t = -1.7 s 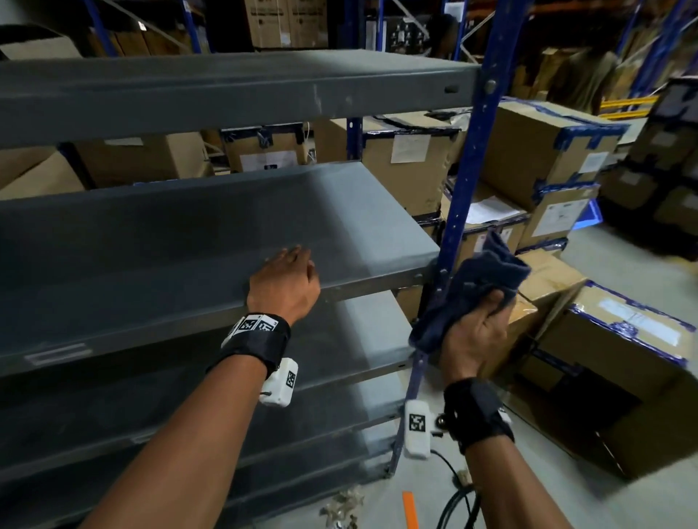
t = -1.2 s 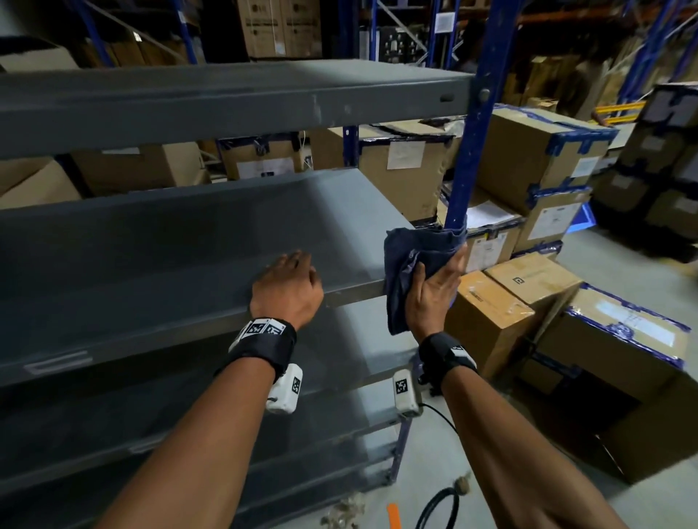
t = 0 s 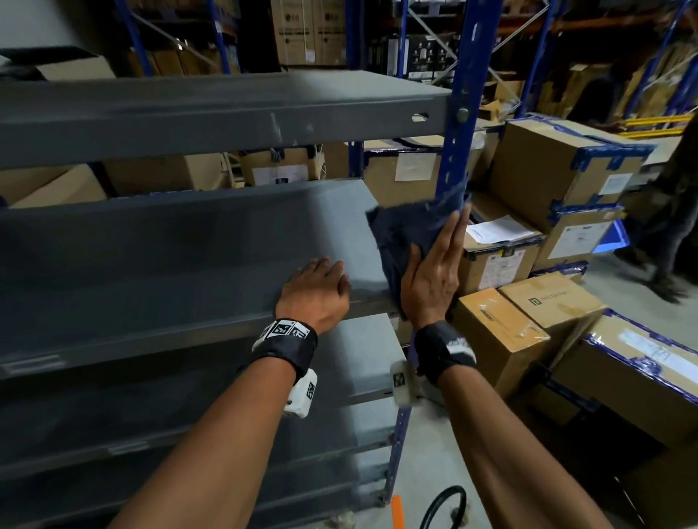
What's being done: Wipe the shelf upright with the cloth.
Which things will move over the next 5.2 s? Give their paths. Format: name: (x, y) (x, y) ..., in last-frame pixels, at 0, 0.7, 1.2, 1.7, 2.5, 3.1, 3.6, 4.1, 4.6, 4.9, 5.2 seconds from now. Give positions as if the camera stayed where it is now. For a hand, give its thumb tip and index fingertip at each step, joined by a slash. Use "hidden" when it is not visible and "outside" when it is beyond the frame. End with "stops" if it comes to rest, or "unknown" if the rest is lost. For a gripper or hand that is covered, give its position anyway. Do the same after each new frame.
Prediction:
blue cloth: (412, 240) (417, 208) (418, 179) (423, 160) (414, 178) (412, 195) (422, 163) (318, 130) (324, 141) (326, 146) (279, 149)
left hand: (341, 279)/(339, 266) (341, 278)/(339, 263) (341, 278)/(338, 259) (341, 278)/(339, 258) (341, 276)/(339, 257) (339, 278)/(338, 258) (340, 276)/(339, 257) (340, 282)/(339, 268) (332, 279)/(331, 263) (325, 280)/(326, 264) (323, 282)/(326, 271)
right hand: (418, 239)/(459, 214) (418, 216)/(457, 179) (420, 193)/(455, 157) (422, 170)/(453, 126) (425, 181)/(448, 134) (424, 187)/(442, 143) (429, 129)/(453, 81) (299, 110)/(301, 65) (307, 119)/(324, 80) (325, 128)/(345, 80) (285, 136)/(304, 93)

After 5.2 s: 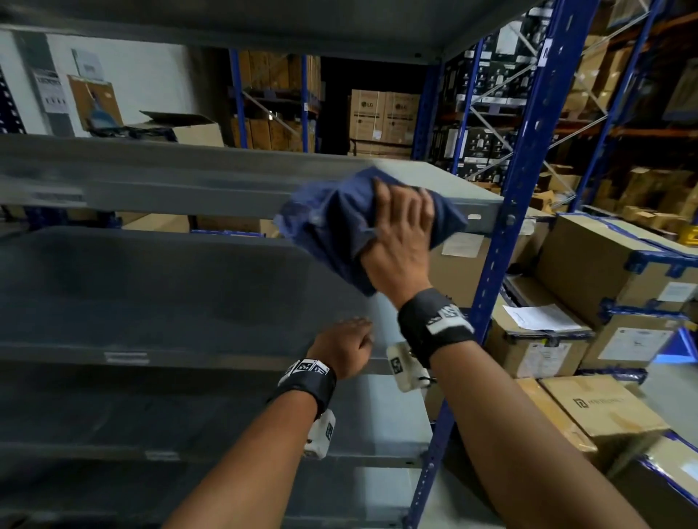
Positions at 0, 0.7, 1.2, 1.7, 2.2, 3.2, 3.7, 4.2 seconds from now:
blue cloth: (360, 224) (341, 229) (389, 242) (373, 240) (342, 233) (282, 232) (228, 228) (163, 224)
left hand: (369, 334)/(372, 325) (303, 186)/(311, 181) (387, 202)/(385, 192) (424, 215)/(420, 190) (390, 201)/(375, 193) (329, 213)/(314, 186) (274, 205)/(258, 182) (208, 207)/(201, 181)
right hand: (367, 216)/(387, 188) (348, 203)/(358, 158) (443, 202)/(437, 163) (441, 200)/(435, 175) (441, 223)/(464, 187) (441, 227)/(459, 186) (389, 230)/(421, 186) (301, 219)/(328, 178)

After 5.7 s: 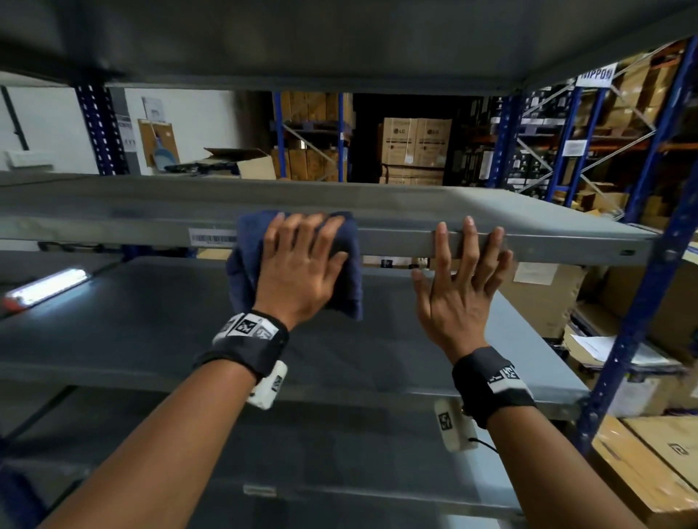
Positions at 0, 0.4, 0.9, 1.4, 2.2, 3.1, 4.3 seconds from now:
blue cloth: (294, 264) (269, 264) (198, 263) (149, 262) (146, 258) (95, 258) outside
left hand: (339, 253)/(330, 220) (308, 251)/(301, 221) (229, 245)/(226, 220) (179, 239)/(172, 217) (181, 242)/(180, 216) (125, 234)/(119, 218) outside
right hand: (421, 268)/(446, 229) (343, 253)/(359, 209) (265, 245)/(286, 209) (264, 244)/(283, 210) (270, 244)/(289, 217) (230, 240)/(250, 216) (31, 228)/(32, 199)

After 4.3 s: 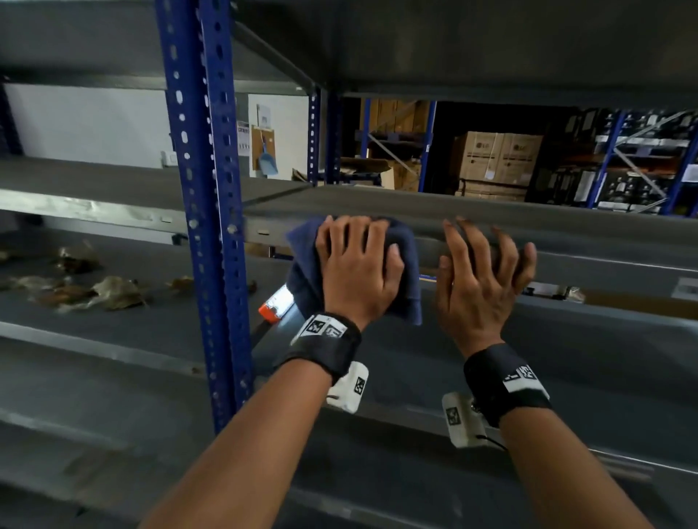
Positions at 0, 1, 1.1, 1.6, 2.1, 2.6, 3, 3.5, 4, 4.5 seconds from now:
blue cloth: (353, 269) (342, 273) (364, 275) (281, 254) (262, 241) (198, 221) (237, 253) (235, 264) (233, 227) (232, 246)
left hand: (387, 250)/(377, 233) (380, 238)/(367, 236) (409, 254)/(396, 238) (334, 272)/(302, 212) (263, 265)/(277, 212) (206, 240)/(155, 196) (249, 278)/(242, 223) (261, 271)/(237, 230) (264, 231)/(248, 187) (280, 242)/(242, 205)
right hand: (450, 256)/(457, 223) (440, 267)/(453, 231) (439, 269)/(452, 232) (442, 275)/(453, 233) (392, 283)/(404, 229) (335, 266)/(347, 210) (318, 259)/(334, 211) (318, 250)/(332, 212) stops

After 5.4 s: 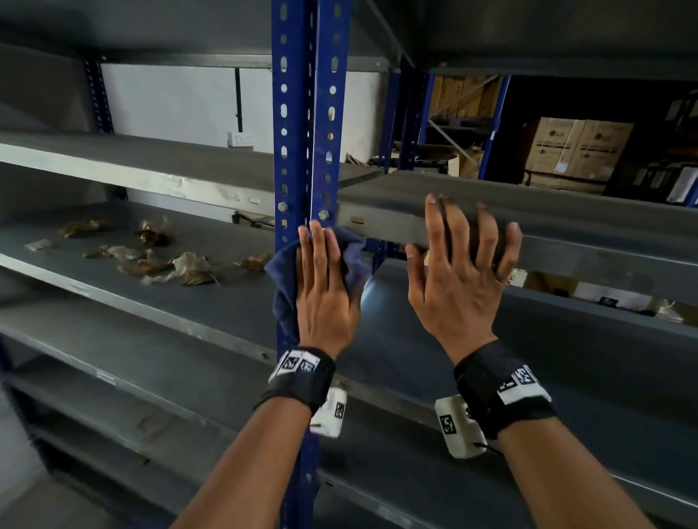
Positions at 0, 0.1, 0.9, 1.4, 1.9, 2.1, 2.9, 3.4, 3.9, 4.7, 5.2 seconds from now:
blue cloth: (316, 275) (318, 280) (315, 350) (312, 357) (311, 373) (313, 362) (313, 376) (316, 383) (338, 392) (387, 402) (433, 398)
left hand: (362, 276)/(321, 238) (364, 274)/(325, 235) (349, 357)/(319, 321) (342, 368)/(316, 333) (340, 387)/(316, 349) (337, 374)/(315, 335) (345, 385)/(318, 351) (355, 384)/(318, 355) (376, 389)/(336, 365) (436, 409)/(412, 367) (506, 395)/(487, 390)
right hand: (417, 248)/(443, 199) (414, 250)/(442, 200) (413, 249)/(438, 202) (412, 248)/(438, 202) (412, 248)/(438, 203) (412, 248)/(438, 203) (407, 253)/(436, 205) (425, 359)/(427, 315) (459, 385)/(468, 351) (502, 399)/(501, 374) (645, 447)/(631, 409)

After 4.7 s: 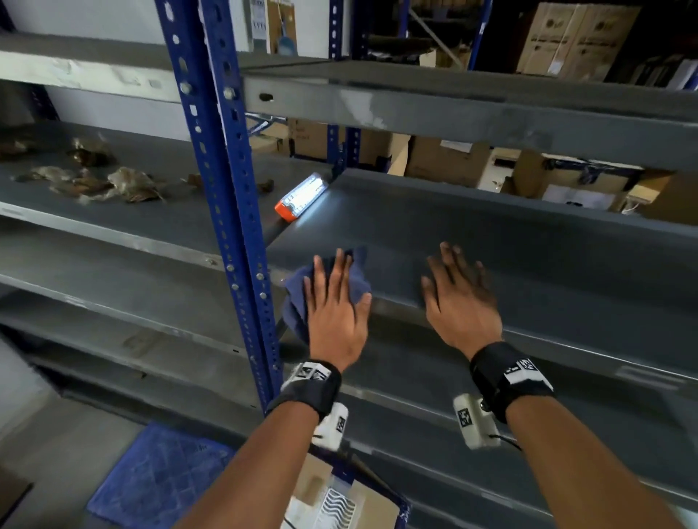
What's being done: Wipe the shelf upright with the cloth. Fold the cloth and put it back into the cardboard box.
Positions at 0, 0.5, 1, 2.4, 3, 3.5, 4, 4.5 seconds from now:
blue cloth: (323, 290) (367, 284) (406, 291) (533, 287) (591, 280) (624, 333) outside (643, 459)
left hand: (368, 293)/(346, 258) (432, 276)/(419, 276) (467, 288)/(452, 283) (569, 280)/(552, 263) (617, 276)/(597, 256) (675, 393)/(678, 335) (685, 390)/outside (636, 413)/(625, 385)
right hand: (428, 280)/(433, 261) (547, 308)/(545, 281) (613, 329)/(601, 309) outside outside outside outside (695, 417)/(670, 403)

